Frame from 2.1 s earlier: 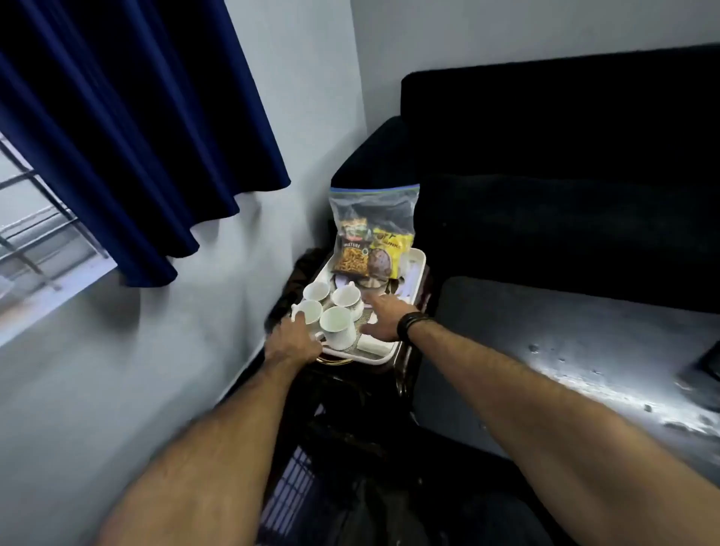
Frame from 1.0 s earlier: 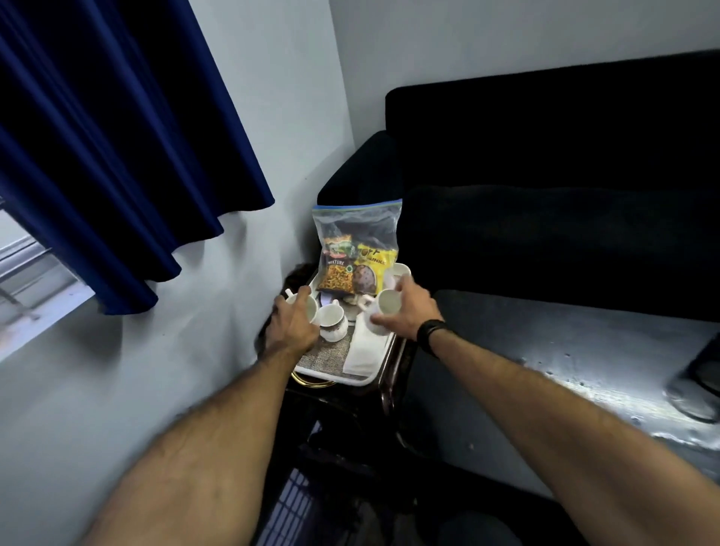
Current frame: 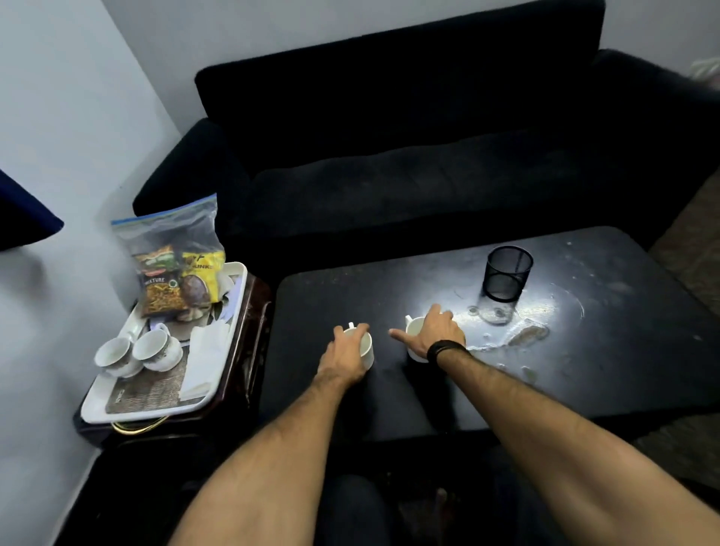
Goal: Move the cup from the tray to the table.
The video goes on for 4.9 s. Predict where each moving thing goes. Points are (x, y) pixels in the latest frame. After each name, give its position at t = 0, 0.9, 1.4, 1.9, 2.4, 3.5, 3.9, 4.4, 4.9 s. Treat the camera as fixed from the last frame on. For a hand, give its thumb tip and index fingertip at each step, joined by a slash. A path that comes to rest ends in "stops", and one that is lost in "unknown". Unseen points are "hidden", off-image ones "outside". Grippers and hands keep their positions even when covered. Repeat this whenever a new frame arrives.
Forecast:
white mug: (363, 350) (392, 336) (393, 335) (388, 335) stops
large white mug: (417, 339) (427, 329) (427, 327) (433, 330) stops
patterned white teacup: (117, 357) (117, 357) (117, 357) (117, 357) (117, 357) (117, 357) (115, 352) (130, 343) (114, 332)
patterned white teacup: (158, 350) (158, 350) (158, 350) (158, 350) (158, 350) (158, 350) (158, 350) (145, 343) (164, 307)
black mesh tissue holder: (506, 274) (506, 274) (506, 274) (501, 274) (548, 287) stops
left hand: (365, 360)/(369, 329) (396, 349)/(387, 319) (398, 349)/(386, 317) (429, 326)/(400, 294) (438, 328)/(411, 297) (222, 349)/(196, 329) (137, 383)/(108, 354) (139, 359)/(129, 337) (126, 345)/(106, 316)
right hand: (390, 333)/(432, 316) (422, 343)/(436, 313) (417, 346)/(438, 315) (511, 289)/(524, 275) (569, 295)/(567, 290) (267, 328)/(274, 294) (162, 363)/(159, 326) (149, 363)/(146, 335) (174, 327)/(164, 294)

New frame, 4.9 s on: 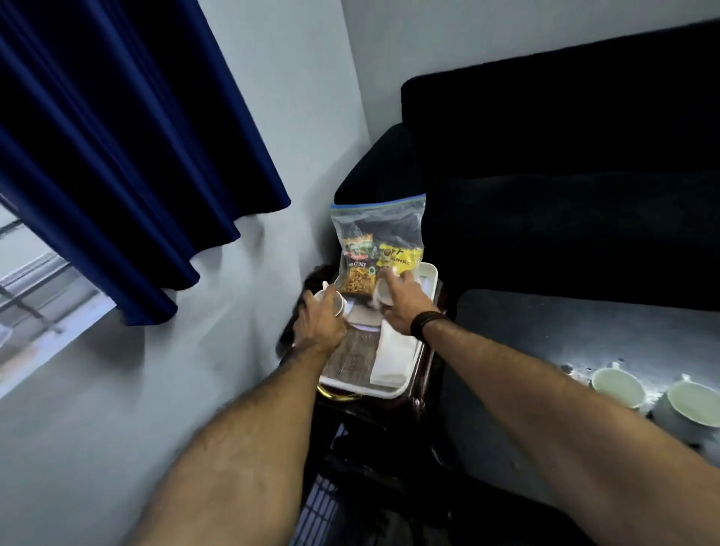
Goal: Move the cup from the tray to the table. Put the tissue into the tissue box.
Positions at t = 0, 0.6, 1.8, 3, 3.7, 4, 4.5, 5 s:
patterned white teacup: (333, 302) (536, 305) (611, 341) (603, 342) stops
patterned white teacup: (385, 292) (677, 300) (661, 345) (668, 348) stops
folded white tissue: (394, 357) (394, 357) (394, 357) (394, 357) (399, 314) (452, 306) (641, 345) outside
left hand: (345, 317)/(334, 287) (556, 314)/(537, 290) (632, 355)/(616, 316) (386, 360)/(367, 360) (399, 338)/(397, 335) (458, 321)/(452, 322) (588, 316)/(612, 325) outside
right hand: (385, 313)/(382, 279) (659, 308)/(666, 281) (658, 353)/(655, 325) (410, 364)/(416, 344) (413, 319)/(421, 328) (464, 319)/(475, 304) (658, 350)/(663, 337) outside

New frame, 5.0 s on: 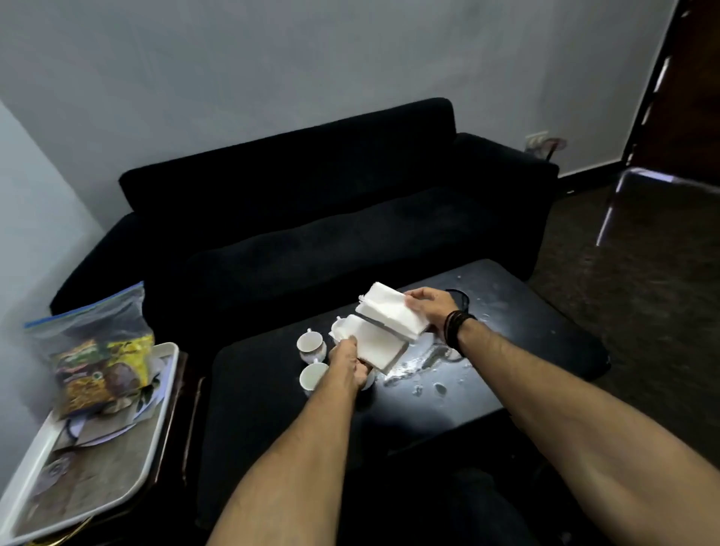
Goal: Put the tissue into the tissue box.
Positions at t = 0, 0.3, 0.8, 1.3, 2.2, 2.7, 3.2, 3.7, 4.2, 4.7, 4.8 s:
folded white tissue: (393, 310) (430, 336) (469, 303) (466, 277) (468, 287) (468, 287) (468, 287) (468, 287) (458, 290) (451, 296) (451, 296)
folded white tissue: (368, 341) (395, 343) (421, 334) (418, 351) (419, 317) (453, 274) (455, 284) (453, 281) (453, 292) stops
left hand: (358, 335)/(358, 333) (406, 329)/(405, 336) (420, 334)/(415, 334) (412, 348)/(410, 349) (420, 327)/(416, 320) (439, 306)/(439, 308) (426, 324)/(422, 330) stops
right hand: (404, 304)/(403, 301) (430, 332)/(433, 322) (487, 310)/(491, 304) (481, 261)/(470, 261) (444, 267)/(458, 264) (471, 266)/(473, 268) (468, 270)/(466, 269) (470, 258)/(459, 255) (455, 286)/(460, 265) (454, 290)/(454, 269) (453, 291)/(459, 264)

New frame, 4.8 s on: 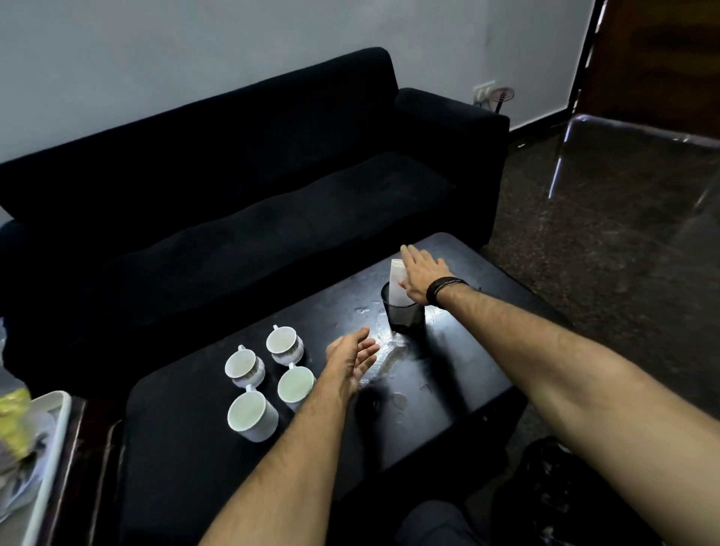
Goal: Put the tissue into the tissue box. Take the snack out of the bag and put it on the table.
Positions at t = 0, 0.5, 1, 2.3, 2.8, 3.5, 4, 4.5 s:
clear zip bag with blue seal: (12, 411) (12, 411) (12, 411) outside outside (158, 338) (192, 393) (176, 399)
red and black snack packet: hidden outside outside outside outside (110, 395) hidden hidden
green snack packet: hidden hidden outside outside outside (103, 357) hidden hidden
yellow snack packet: (13, 424) (13, 424) (13, 424) (5, 426) outside (150, 372) (164, 444) (165, 455)
left hand: (371, 332)/(369, 338) (350, 330)/(348, 339) (158, 399)/(154, 402) (28, 503)/outside (32, 502)/outside (42, 439)/(45, 448) (90, 373)/(112, 413) (117, 384)/(120, 421)
right hand: (402, 280)/(406, 247) (377, 262)/(394, 230) (162, 385)/(180, 338) outside/(34, 403) outside (136, 388)/(149, 391) (174, 473)/(186, 455) (153, 426)/(172, 411)

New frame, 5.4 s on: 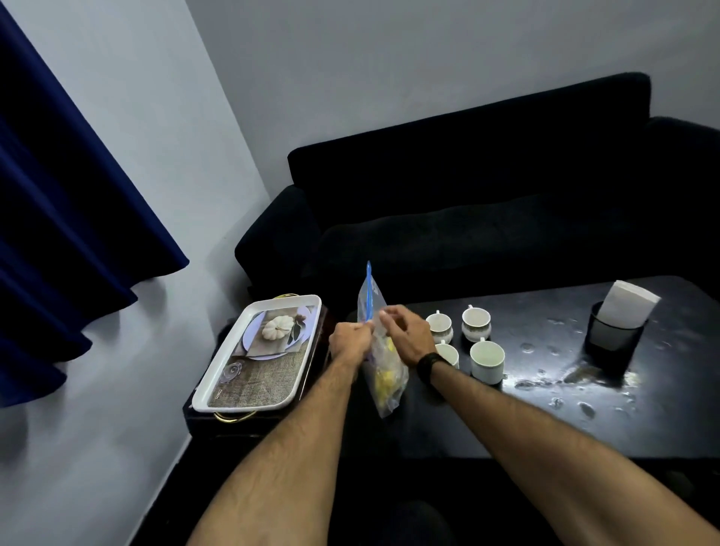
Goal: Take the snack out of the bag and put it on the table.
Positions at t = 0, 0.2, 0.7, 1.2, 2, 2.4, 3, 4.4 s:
clear zip bag with blue seal: (382, 343) (382, 347) (376, 356) (377, 357) (381, 367) (384, 366) (374, 368) (377, 379)
red and black snack packet: hidden hidden hidden hidden hidden hidden (366, 349) (366, 371)
yellow snack packet: (386, 377) (384, 381) (378, 397) (380, 398) (381, 396) (386, 395) (381, 400) (361, 428)
left hand: (371, 323)/(369, 332) (370, 319)/(362, 335) (363, 325)/(363, 347) (358, 334)/(360, 346) (347, 335)/(344, 345) (363, 340)/(356, 357) (329, 329)/(320, 338) (332, 348)/(340, 375)
right hand: (380, 315)/(380, 320) (365, 316)/(371, 328) (363, 334)/(363, 341) (371, 333)/(378, 344) (394, 333)/(402, 333) (382, 330)/(385, 331) (401, 322)/(408, 310) (360, 379)/(370, 366)

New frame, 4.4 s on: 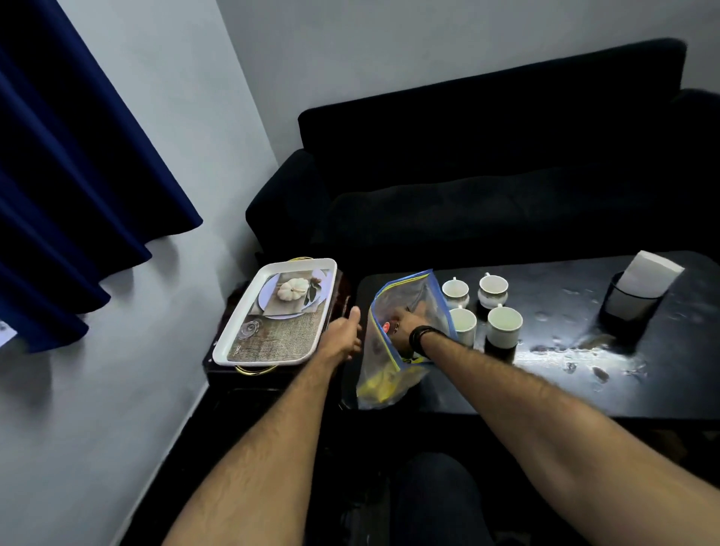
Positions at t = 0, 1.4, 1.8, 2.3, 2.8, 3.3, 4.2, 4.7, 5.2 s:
clear zip bag with blue seal: (398, 338) (401, 278) (372, 258) (305, 272) (321, 280) (342, 284) (304, 283) (315, 284) (343, 295)
red and black snack packet: (389, 329) (374, 260) (395, 228) (430, 226) (406, 320) (412, 324) stops
green snack packet: hidden hidden hidden (436, 256) (423, 287) stops
yellow snack packet: (382, 383) (385, 309) (359, 295) (298, 304) (311, 311) (327, 312) (415, 224) (386, 346) (390, 350)
left hand: (357, 306)/(362, 332) (368, 296)/(373, 304) (346, 278)/(350, 284) (281, 301)/(283, 309) (296, 310)/(296, 313) (314, 310)/(317, 314) (260, 321)/(275, 318) (279, 318)/(288, 320) (310, 312)/(309, 317)
right hand: (382, 337)/(390, 326) (405, 254)/(404, 262) (398, 229)/(400, 229) (438, 228)/(441, 229) (410, 322)/(420, 320) (426, 260)/(435, 255) (426, 221)/(433, 229) (394, 344)/(408, 327) (420, 266)/(406, 285)

